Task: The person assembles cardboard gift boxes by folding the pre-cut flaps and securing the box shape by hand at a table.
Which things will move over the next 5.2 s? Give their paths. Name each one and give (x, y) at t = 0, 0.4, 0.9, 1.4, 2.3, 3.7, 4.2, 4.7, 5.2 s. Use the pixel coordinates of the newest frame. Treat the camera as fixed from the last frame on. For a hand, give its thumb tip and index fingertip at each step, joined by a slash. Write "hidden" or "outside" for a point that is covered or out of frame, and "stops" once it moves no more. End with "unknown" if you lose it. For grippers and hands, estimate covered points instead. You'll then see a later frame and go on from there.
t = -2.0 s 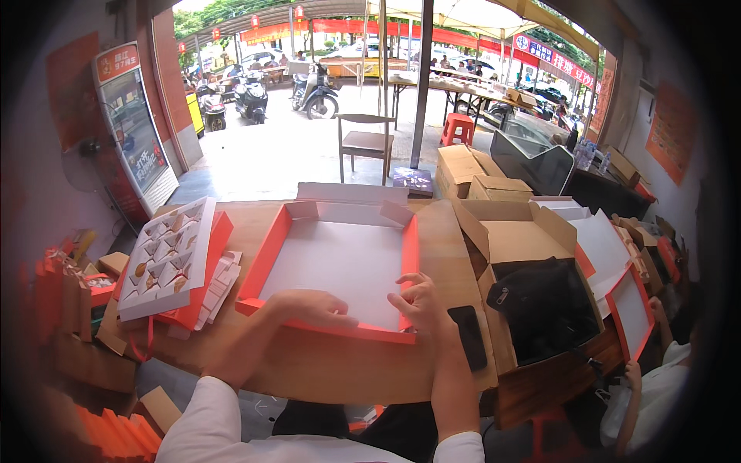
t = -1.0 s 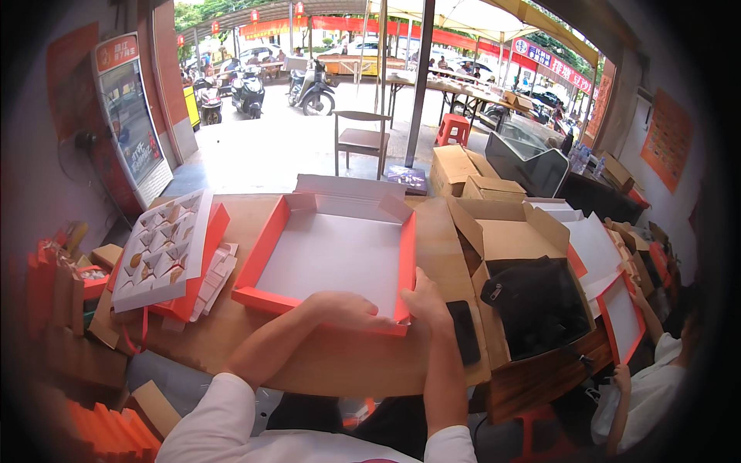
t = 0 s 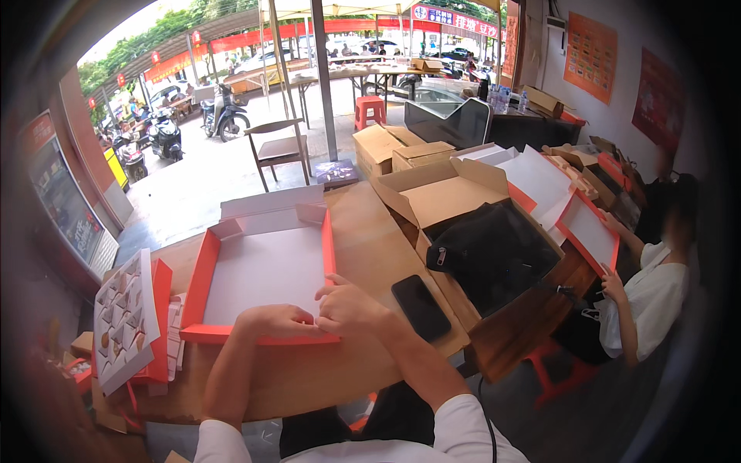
red and white cardboard gift box: (264, 272) (266, 272) (267, 272) (267, 270) (273, 271) (280, 289) (277, 295) (275, 285) (283, 281)
left hand: (322, 334)/(307, 335) (319, 340)/(310, 337) (322, 339)/(315, 333) (322, 339)/(316, 335) (337, 348)/(320, 342) (307, 404)/(310, 380) (316, 400)/(318, 372) (315, 395)/(307, 363) (287, 380)/(280, 352)
right hand: (322, 319)/(333, 325) (321, 320)/(334, 320) (326, 324)/(338, 321) (328, 323)/(338, 318) (320, 309)/(332, 318) (330, 320)/(328, 302) (351, 304)/(362, 283) (367, 300)/(371, 291) (353, 292)/(348, 274)

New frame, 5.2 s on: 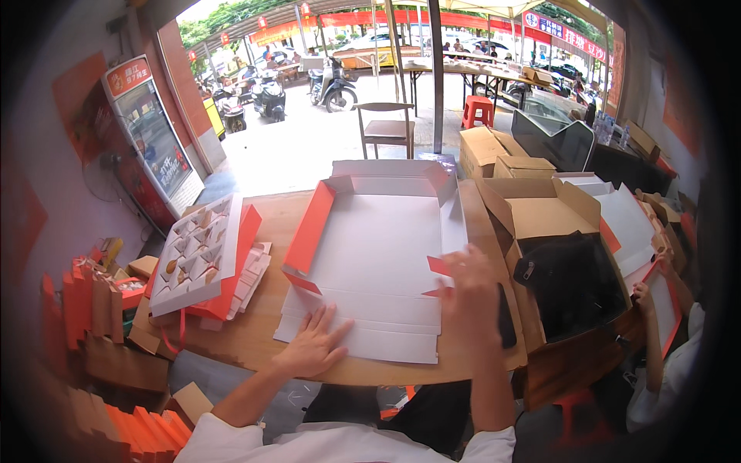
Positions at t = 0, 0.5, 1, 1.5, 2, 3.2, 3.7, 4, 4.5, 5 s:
red and white cardboard gift box: (377, 252) (385, 240) (386, 240) (386, 238) (382, 240) stops
left hand: (346, 349)/(350, 320) (348, 316)/(351, 299) (322, 278)/(315, 265) (341, 271)/(346, 253) (284, 231)/(283, 211) (297, 231)/(290, 223) (323, 212)/(308, 203) (321, 215)/(309, 206) (327, 233)/(317, 222) (317, 259)/(308, 241)
right hand: (443, 280)/(445, 262) (369, 269)/(369, 258) (367, 271)/(366, 262) (362, 272)/(364, 262) (362, 273)/(365, 263) (359, 274)/(363, 263) stops

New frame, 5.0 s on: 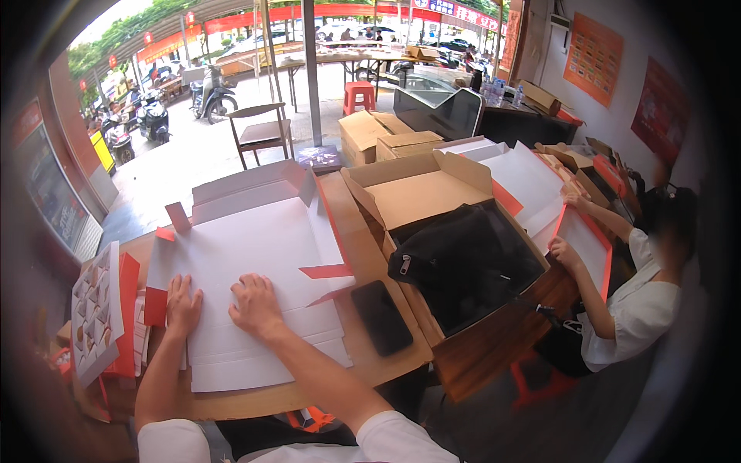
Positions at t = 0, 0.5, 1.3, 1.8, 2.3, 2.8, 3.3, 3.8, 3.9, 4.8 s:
left hand: (198, 294)/(186, 277) (200, 295)/(190, 279) (191, 292)/(184, 276) (189, 292)/(181, 276) (188, 294)/(180, 279) (190, 293)/(182, 279) (187, 277)/(172, 266) (187, 255)/(172, 252) (184, 256)/(174, 254) (178, 258)/(164, 251)

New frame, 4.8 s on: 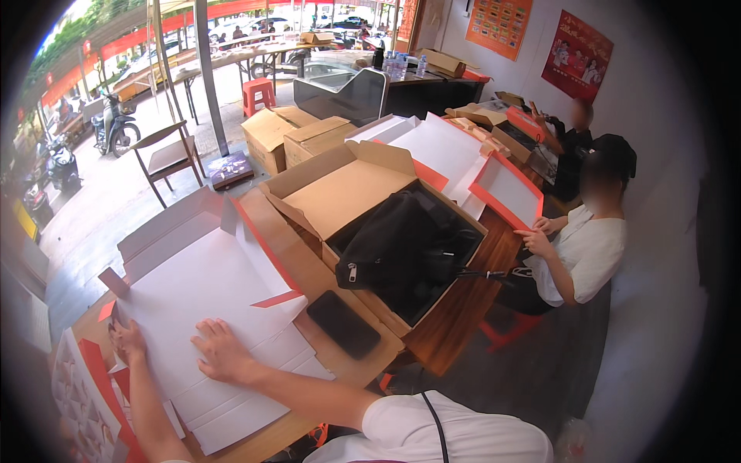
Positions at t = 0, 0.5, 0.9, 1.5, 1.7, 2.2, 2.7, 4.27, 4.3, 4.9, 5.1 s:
left hand: (128, 320)/(112, 317) (130, 321)/(114, 319) (129, 317)/(114, 315) (138, 320)/(119, 314) (143, 319)/(124, 313) (142, 316)/(122, 310) (174, 357)/(152, 340) (179, 367)/(157, 348) (179, 367)/(157, 348) (191, 375)/(169, 350) (203, 383)/(179, 355)
right hand: (200, 361)/(197, 339) (202, 361)/(197, 338) (203, 357)/(199, 335) (198, 361)/(195, 337) (197, 361)/(193, 336) (194, 363)/(190, 335) (195, 364)/(193, 335) (238, 333)/(240, 298) stops

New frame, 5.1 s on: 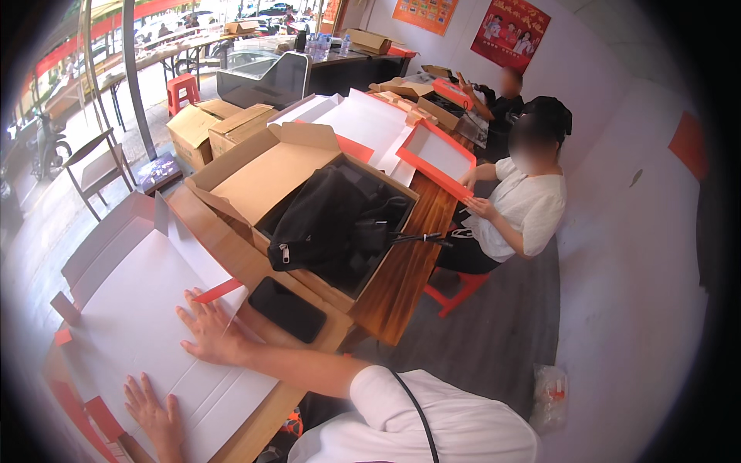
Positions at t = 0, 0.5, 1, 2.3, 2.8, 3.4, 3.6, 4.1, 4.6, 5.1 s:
red and white cardboard gift box: (150, 318) (154, 319) (158, 326) (146, 336) (143, 335) (144, 332) (142, 332) (144, 336) (121, 343) (135, 381)
left hand: (170, 400)/(139, 376) (119, 333)/(95, 329) (140, 354)/(113, 342) (102, 396)/(91, 391) (85, 388)/(80, 388) (107, 417)/(80, 399) (108, 415)/(79, 396) (89, 412)/(90, 408) unknown

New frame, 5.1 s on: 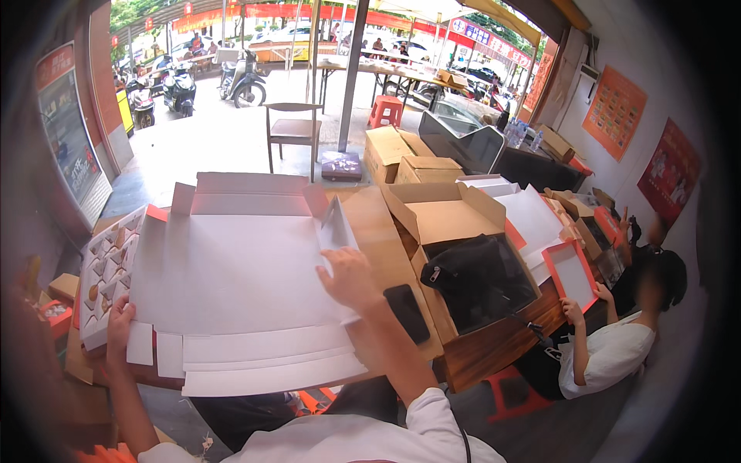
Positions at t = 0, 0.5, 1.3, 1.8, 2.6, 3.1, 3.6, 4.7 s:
red and white cardboard gift box: (249, 278) (252, 277) (248, 284) (251, 273) (260, 280) (265, 293) (272, 302) (271, 304)
left hand: (132, 303)/(136, 297) (133, 309)/(137, 302) (118, 311)/(122, 303) (115, 321)/(117, 307) (123, 313)/(128, 292) (140, 321)/(141, 301) (184, 320)/(174, 296) (251, 249)/(228, 227)
right hand: (319, 274)/(323, 258) (354, 320)/(351, 266) (378, 318)/(374, 278) (400, 314)/(398, 269) (416, 310)/(412, 277) (431, 297)/(428, 275) (440, 306)/(445, 280) (315, 400)/(317, 351)

